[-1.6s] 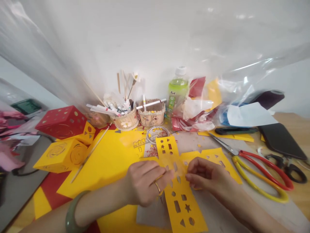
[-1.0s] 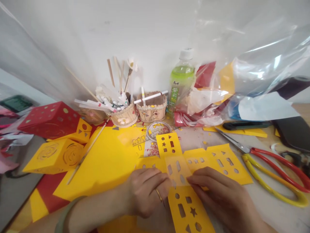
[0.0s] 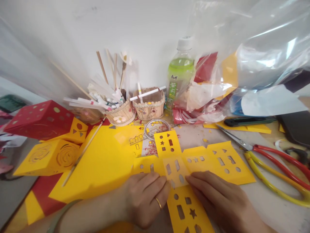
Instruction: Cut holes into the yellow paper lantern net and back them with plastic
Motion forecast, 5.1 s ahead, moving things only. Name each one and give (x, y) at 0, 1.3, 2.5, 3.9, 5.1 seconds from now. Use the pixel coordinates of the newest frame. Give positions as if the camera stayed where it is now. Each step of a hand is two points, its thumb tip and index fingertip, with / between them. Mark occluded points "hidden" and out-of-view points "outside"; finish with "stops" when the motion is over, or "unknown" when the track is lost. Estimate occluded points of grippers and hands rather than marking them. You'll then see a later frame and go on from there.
clear plastic square: (175, 172) (174, 173) (175, 173) (172, 169) (170, 168)
left hand: (165, 198)/(171, 186) (168, 202)/(165, 199) (168, 195)/(170, 187) (143, 187)/(163, 202) (142, 187)/(163, 201)
right hand: (201, 189)/(187, 180) (204, 198)/(183, 187) (202, 191)/(186, 192) (170, 184)/(169, 190) (171, 183)/(169, 191)

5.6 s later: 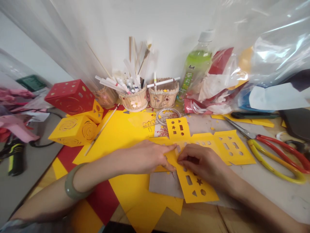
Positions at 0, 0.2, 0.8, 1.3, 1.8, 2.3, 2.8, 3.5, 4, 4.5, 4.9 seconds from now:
yellow paper lantern net: (183, 150) (183, 150) (183, 149) (183, 149) (182, 150) (188, 154) stops
clear plastic square: (181, 148) (181, 148) (181, 148) (181, 148) (180, 149) (198, 155) stops
thin clear protective film: hidden hidden hidden hidden (182, 154) (259, 126) hidden (298, 3) hidden hidden hidden
left hand: (157, 160)/(175, 172) (157, 160)/(175, 173) (157, 160)/(175, 173) (157, 160)/(176, 174) (161, 164)/(176, 173) (167, 170)/(175, 174) (173, 174)/(179, 179) (173, 174)/(177, 179) (173, 174)/(176, 179) (172, 174)/(177, 178) (170, 173)/(177, 177)
right hand: (183, 159)/(180, 164) (183, 160)/(181, 165) (183, 160)/(181, 164) (183, 156)/(180, 161) (187, 153)/(187, 160) (263, 118)/(259, 123) unknown

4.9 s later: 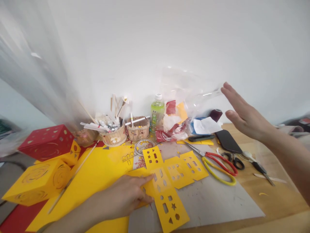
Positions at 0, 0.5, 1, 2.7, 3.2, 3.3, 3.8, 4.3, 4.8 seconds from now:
yellow paper lantern net: (159, 179) (160, 179) (161, 177) (159, 173) stops
clear plastic square: hidden hidden hidden (147, 164) (163, 190) (165, 199) stops
left hand: (146, 203)/(153, 206) (149, 203)/(155, 204) (138, 175)/(145, 178) (143, 164)/(144, 164) (164, 195)/(154, 198) (164, 198)/(154, 207) (159, 216)/(160, 205) (154, 213)/(157, 205) (155, 212)/(158, 203)
right hand: (223, 110)/(221, 88) (194, 160)/(187, 153) (173, 195)/(162, 174) unknown

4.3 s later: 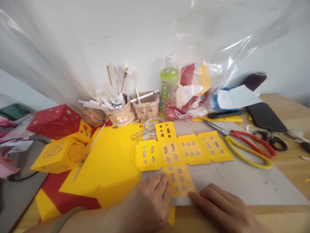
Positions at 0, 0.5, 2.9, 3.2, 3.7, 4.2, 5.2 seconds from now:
clear plastic square: (180, 180) (180, 180) (174, 153) (173, 155) (174, 156) (174, 153) (180, 157)
scissors with red and yellow handles: (232, 137) (232, 137) hidden (226, 188) (227, 188) (225, 188) (218, 184)
left hand: (168, 193)/(171, 184) (169, 193)/(171, 182) (173, 149)/(160, 143) (173, 150)/(163, 146) (173, 151)/(163, 147) (172, 150)/(162, 145) (179, 159)/(170, 153)

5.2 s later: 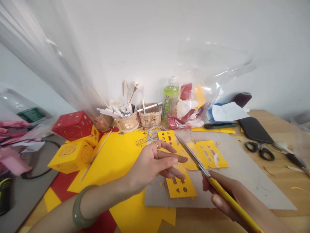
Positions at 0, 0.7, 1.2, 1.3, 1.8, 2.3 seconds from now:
clear plastic square: (180, 157) (148, 123) (151, 125) (154, 127) (160, 135) (160, 138)
scissors with red and yellow handles: (210, 178) (167, 135) (190, 145) (192, 149) (192, 152) (192, 154)
left hand: (180, 158)/(173, 154) (147, 126)/(144, 125) (147, 127)/(148, 127) (149, 129)/(151, 130) (158, 137)/(159, 138) (158, 139)/(160, 140)
right hand: (199, 191)/(208, 197) (159, 140)/(175, 146) (186, 158)/(188, 159) (187, 161)/(188, 161) (188, 167)/(186, 164) (187, 170)/(196, 171)

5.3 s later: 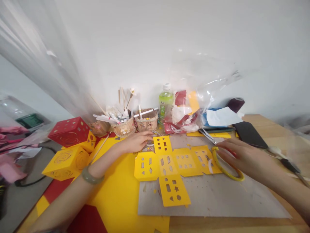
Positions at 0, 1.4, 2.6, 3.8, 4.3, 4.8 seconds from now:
clear plastic square: hidden (170, 154) (172, 154) (172, 160) stops
left hand: (147, 142)/(155, 142) (169, 144)/(175, 147) (170, 153)/(173, 153) (177, 161)/(182, 164) stops
right hand: (218, 149)/(217, 148) (226, 45)/(219, 44) (172, 145)/(170, 148) (168, 149)/(169, 159) stops

